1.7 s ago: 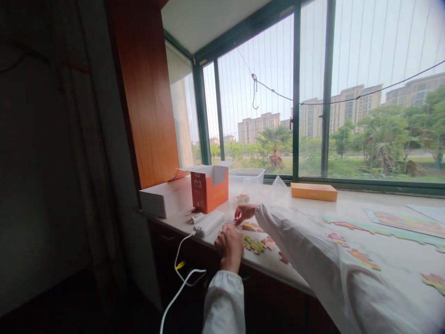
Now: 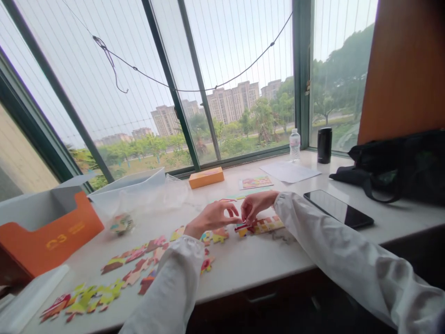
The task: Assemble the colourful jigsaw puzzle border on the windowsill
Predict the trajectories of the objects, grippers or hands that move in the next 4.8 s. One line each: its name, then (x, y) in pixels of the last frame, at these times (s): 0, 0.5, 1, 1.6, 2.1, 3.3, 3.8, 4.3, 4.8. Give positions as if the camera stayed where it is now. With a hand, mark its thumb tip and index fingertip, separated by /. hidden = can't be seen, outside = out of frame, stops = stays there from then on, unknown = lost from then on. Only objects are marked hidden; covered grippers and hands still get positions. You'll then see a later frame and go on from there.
red striped jigsaw piece: (241, 225) (242, 228) (242, 227) (241, 228) (243, 226) (240, 207) (252, 198) (243, 217) (242, 220)
left hand: (242, 222)/(237, 218) (243, 233)/(238, 224) (244, 234)/(238, 225) (243, 239)/(239, 226) (243, 235)/(238, 224) (236, 210)/(237, 203) (239, 214)/(239, 202) (241, 222)/(239, 209) (240, 214)/(241, 213)
right hand: (248, 226)/(244, 223) (247, 230)/(246, 223) (248, 227)/(245, 223) (252, 220)/(247, 216) (258, 225)/(253, 219) (249, 213)/(252, 217) (257, 204)/(261, 207) (245, 216)/(250, 223) (249, 222)/(252, 225)

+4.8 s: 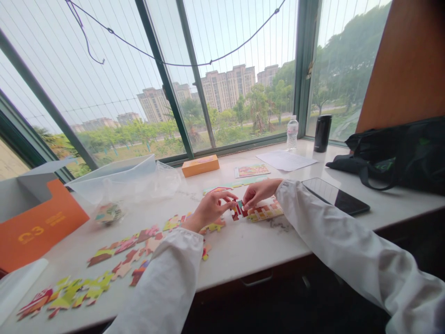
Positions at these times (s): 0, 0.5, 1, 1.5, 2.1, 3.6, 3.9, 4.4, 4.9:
red striped jigsaw piece: (238, 209) (234, 195) (236, 197) (239, 213) (238, 217) (238, 216) (237, 216) (237, 208) (234, 204)
left hand: (236, 203)/(238, 202) (231, 194)/(227, 197) (236, 209)/(233, 193) (239, 226)/(237, 212) (239, 230)/(236, 213) (238, 224)/(233, 213) (238, 225)/(233, 214) (237, 219)/(232, 207) (237, 214)/(229, 204)
right hand: (246, 211)/(248, 214) (241, 197)/(242, 200) (241, 196)/(243, 199) (244, 202)/(249, 203) (244, 207)/(247, 205) (250, 170)/(256, 180) (248, 181)/(254, 186) (241, 197)/(246, 203) (244, 211)/(236, 203)

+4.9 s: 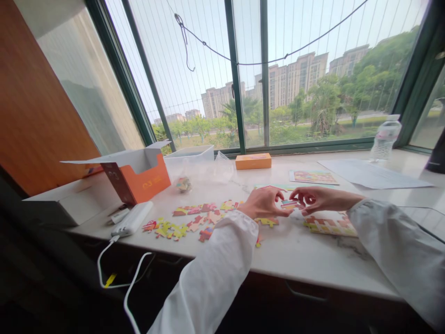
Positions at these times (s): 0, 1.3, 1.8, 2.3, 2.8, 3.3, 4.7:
red striped jigsaw piece: (289, 203) (291, 192) (287, 195) (284, 200) (284, 199) (285, 193) hidden
left hand: (293, 214)/(284, 202) (259, 214)/(253, 206) (248, 211)/(252, 205) (257, 219)/(255, 212) (236, 204)/(237, 200) (168, 209)/(174, 205) (167, 220)/(165, 215)
right hand: (302, 213)/(290, 202) (296, 204)/(293, 190) (293, 207)/(289, 192) (291, 210)/(287, 195) (289, 209)/(286, 195) (286, 202)/(289, 190) unknown

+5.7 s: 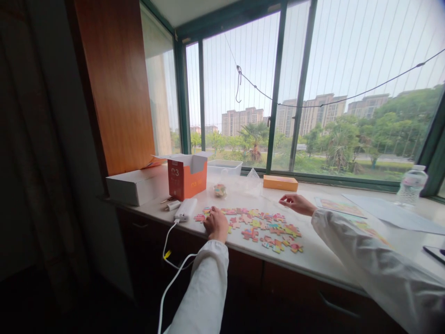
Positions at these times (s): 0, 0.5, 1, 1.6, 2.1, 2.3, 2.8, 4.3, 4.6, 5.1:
red striped jigsaw piece: hidden hidden hidden (208, 206) (214, 201) (219, 201) (218, 200) (223, 202) (224, 203) (225, 205)
left hand: (216, 213)/(216, 212) (215, 213)/(216, 208) (208, 208)/(211, 200) (213, 205)/(204, 201) (215, 204)/(211, 196) (216, 203)/(215, 193) (219, 203)/(218, 195) (221, 203)/(221, 198) (224, 204)/(222, 198) (229, 207)/(226, 201)
right hand: (280, 202)/(281, 204) (322, 201)/(323, 204) (325, 207)/(324, 209) (334, 198)/(333, 200) (338, 203)/(336, 204) (336, 204)/(334, 205) stops

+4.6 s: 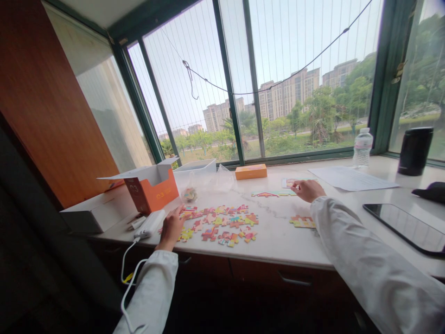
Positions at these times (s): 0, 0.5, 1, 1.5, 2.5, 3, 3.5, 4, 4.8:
red striped jigsaw piece: (188, 211) (188, 213) (188, 214) (187, 213) (257, 195) (264, 198) stops
left hand: (187, 212)/(186, 206) (192, 214)/(189, 208) (192, 217)/(188, 209) (191, 217)/(188, 210) (261, 195)/(256, 190) (267, 199)/(264, 196) (266, 197)/(266, 197) (254, 184)/(254, 186) (186, 207)/(188, 204)
right hand: (292, 187)/(293, 188) (292, 187)/(293, 188) (295, 184)/(296, 186) (297, 187)/(298, 188) (274, 196)/(275, 196) (273, 196)/(269, 197) (278, 197)/(269, 198) (280, 192)/(276, 197) (281, 196)/(276, 200)

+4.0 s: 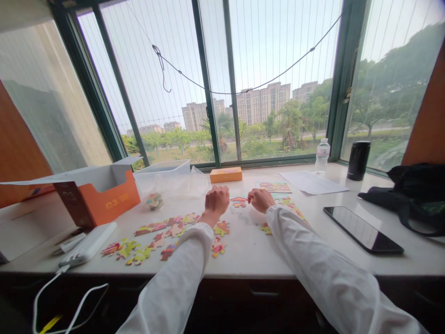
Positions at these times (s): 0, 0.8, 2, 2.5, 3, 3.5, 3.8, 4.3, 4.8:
left hand: (228, 191)/(228, 193) (143, 222)/(148, 216) (124, 246)/(134, 235) (126, 245)/(136, 236) (125, 246)/(134, 236) (125, 246)/(135, 236) (125, 247)/(135, 237) (123, 249)/(134, 235) (114, 269)/(129, 257)
right hand: (254, 199)/(250, 204) (254, 203)/(249, 208) (213, 217)/(210, 221) (221, 214)/(219, 212) (216, 217)/(215, 216) (216, 217)/(214, 217) (215, 218)/(213, 218) (214, 218)/(212, 219) (217, 217)/(215, 217)

